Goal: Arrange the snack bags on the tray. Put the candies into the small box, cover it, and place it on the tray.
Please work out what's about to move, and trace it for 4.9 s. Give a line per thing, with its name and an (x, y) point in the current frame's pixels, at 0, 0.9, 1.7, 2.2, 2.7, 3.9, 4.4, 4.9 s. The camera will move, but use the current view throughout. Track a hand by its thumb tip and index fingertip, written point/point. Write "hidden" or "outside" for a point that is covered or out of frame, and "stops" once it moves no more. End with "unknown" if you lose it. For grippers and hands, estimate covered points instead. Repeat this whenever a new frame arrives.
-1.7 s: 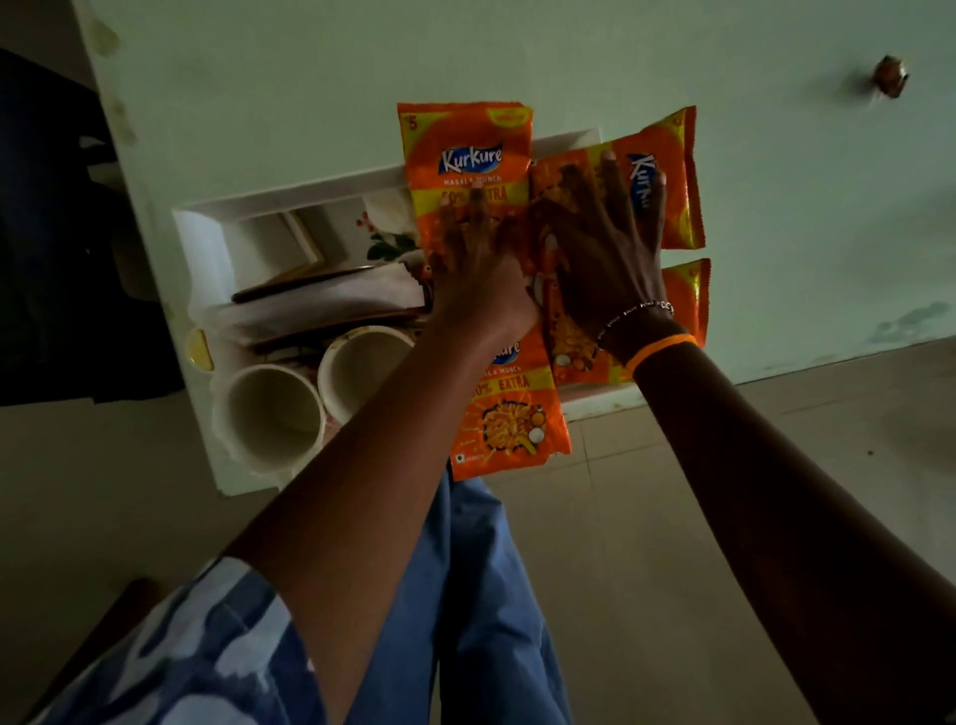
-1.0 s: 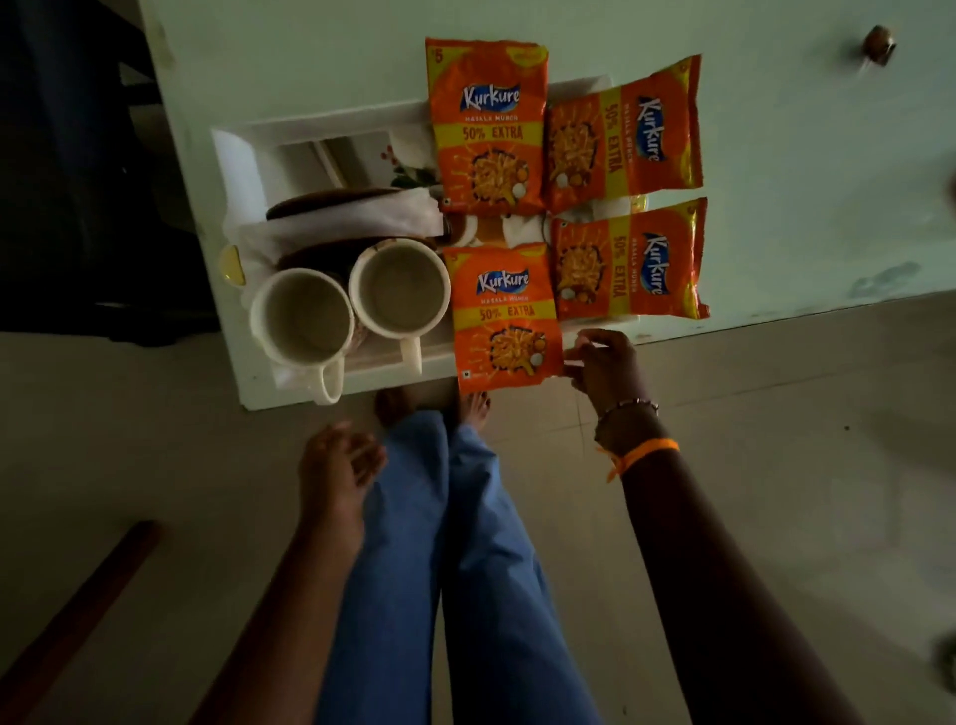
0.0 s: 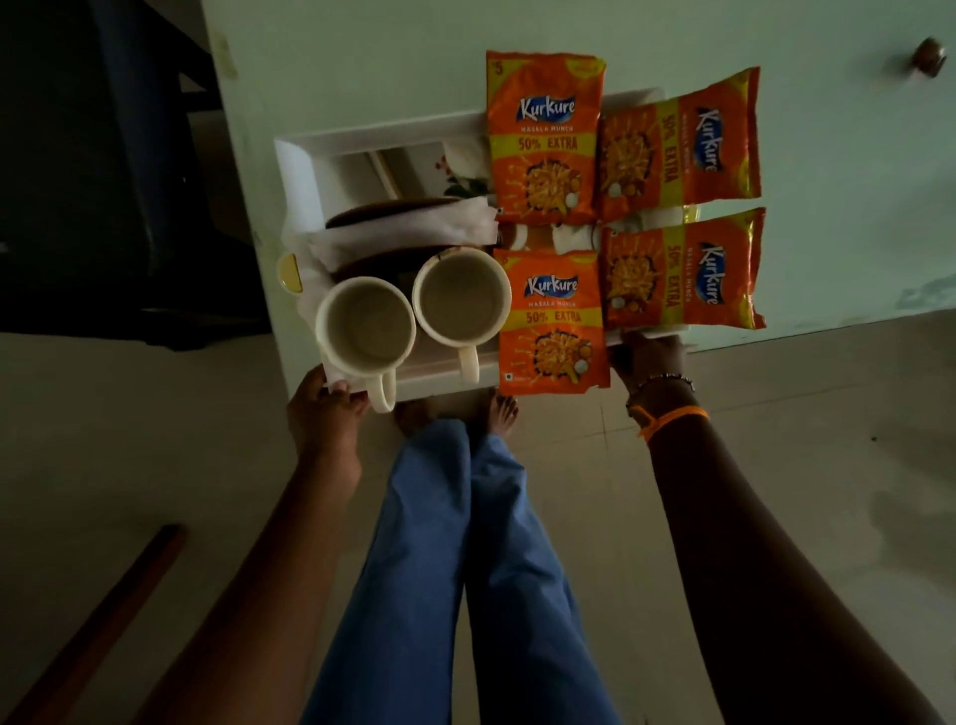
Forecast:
white tray loaded with mugs and snack bags: (485, 242) (632, 59) (681, 26) (672, 27) stops
small clear plastic box: hidden outside outside outside outside outside (925, 241) (879, 205)
left hand: (345, 383)/(343, 354) (482, 184)/(476, 154) (568, 169)/(550, 143) (804, 295)/(814, 283) outside outside outside outside
right hand: (615, 342)/(629, 325) (760, 179)/(771, 161) (812, 135)/(798, 137) outside outside outside outside outside

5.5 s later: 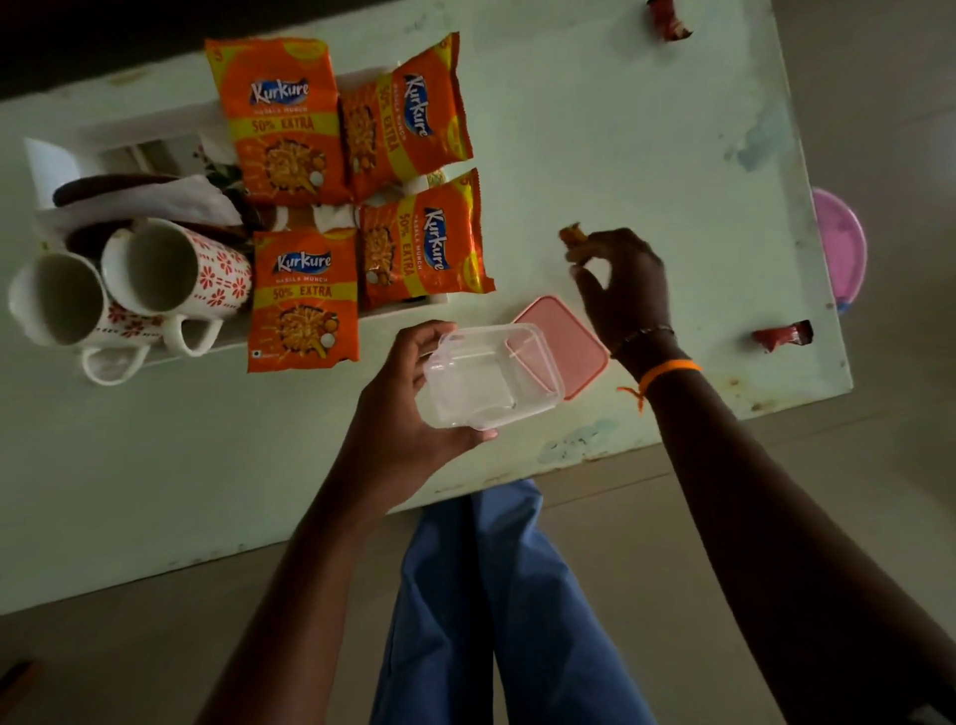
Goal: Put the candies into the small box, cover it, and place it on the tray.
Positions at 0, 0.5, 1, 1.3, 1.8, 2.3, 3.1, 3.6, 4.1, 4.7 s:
small clear plastic box: (491, 375) (599, 343) (651, 341) (636, 306) (602, 207) (590, 177) (576, 280) (414, 342) (351, 389) (331, 412)
pink box lid: (560, 347) (560, 347) (560, 347) (560, 347) (560, 347) (560, 347) (560, 347) (533, 337) (464, 348) (367, 394)
gold-wrapped candy: (574, 236) (626, 352) (680, 345) (655, 305) (628, 202) (613, 163) (598, 275) (429, 347) hidden hidden
red-wrapped candy: (781, 335) (781, 335) (748, 341) (701, 305) (604, 205) (590, 173) (575, 278) (406, 348) (348, 394) hidden
red-wrapped candy: (666, 19) (666, 19) (666, 19) (666, 19) (666, 19) (663, 27) (587, 286) (419, 346) (371, 395) hidden
left hand: (499, 437)/(462, 328) (612, 402)/(585, 295) (652, 401)/(633, 293) (640, 364)/(617, 262) (613, 262)/(575, 158) (612, 220)/(559, 121) (595, 332)/(555, 231) (414, 402)/(362, 289) (326, 437)/(309, 350) (320, 451)/(311, 347)
right hand: (582, 267)/(573, 255) (662, 343)/(681, 328) (761, 341)/(757, 338) (701, 314)/(697, 301) (668, 172)/(653, 159) (643, 101)/(660, 42) (629, 278)/(637, 263) (510, 358)/(536, 296) (514, 381)/(509, 368) (376, 462)/(393, 367)

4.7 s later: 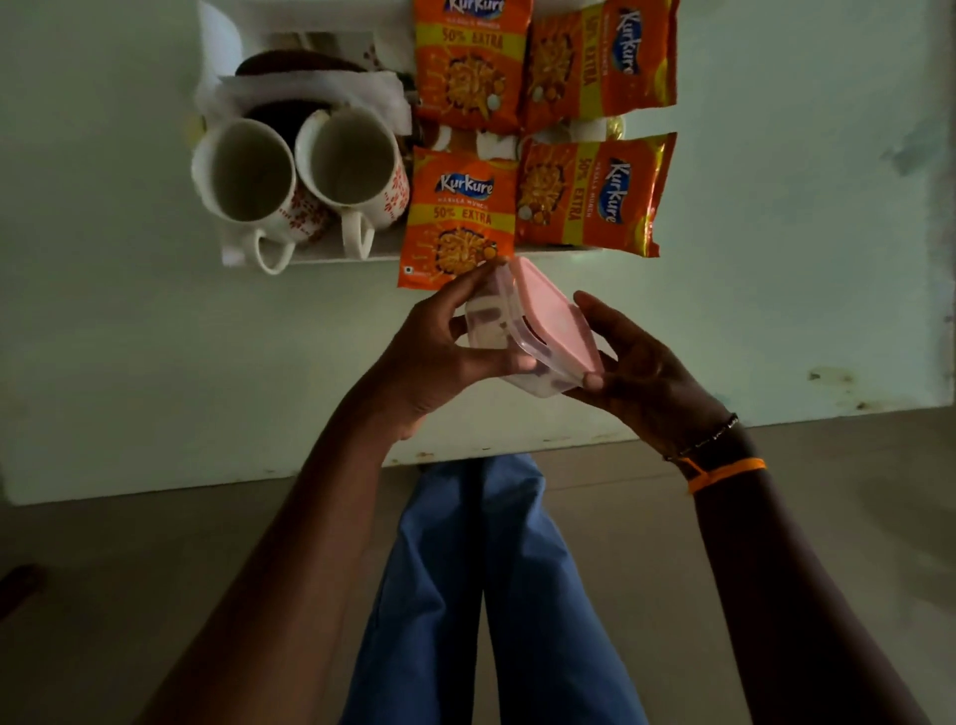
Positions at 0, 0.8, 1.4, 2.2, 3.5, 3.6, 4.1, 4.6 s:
small clear plastic box: (520, 332) (471, 334) (435, 319) (343, 23) (309, 26) stops
pink box lid: (557, 320) (470, 330) (431, 315) outside (306, 13) stops
left hand: (537, 362)/(512, 263) (414, 256)/(445, 310) (355, 238)/(398, 292) outside (327, 307)/(331, 297) (337, 299)/(354, 292) (338, 263)/(348, 259) (346, 255)/(362, 252)
right hand: (577, 384)/(569, 301) (496, 385)/(506, 274) (477, 231)/(458, 284) outside (548, 278)/(541, 272) (547, 281)/(546, 282) (539, 259)/(537, 261) (549, 240)/(552, 243)

